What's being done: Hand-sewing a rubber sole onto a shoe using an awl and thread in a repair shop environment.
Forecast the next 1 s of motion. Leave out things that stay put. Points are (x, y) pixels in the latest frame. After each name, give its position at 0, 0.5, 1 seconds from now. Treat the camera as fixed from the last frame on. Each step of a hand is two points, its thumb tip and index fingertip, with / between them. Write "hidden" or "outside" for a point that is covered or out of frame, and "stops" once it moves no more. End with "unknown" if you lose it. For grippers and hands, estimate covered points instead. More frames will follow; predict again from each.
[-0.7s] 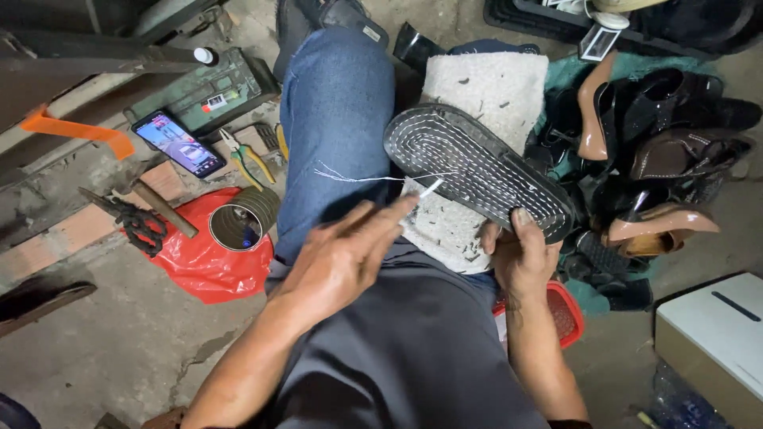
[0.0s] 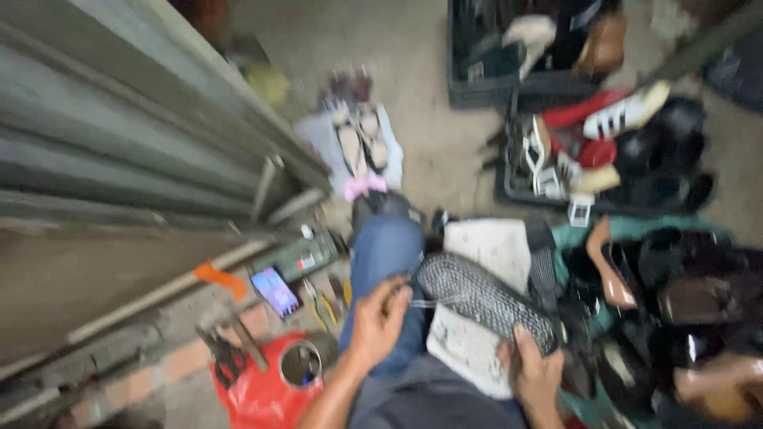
right hand: (511, 343)/(516, 332) (506, 313)/(493, 344) (499, 330)/(505, 314)

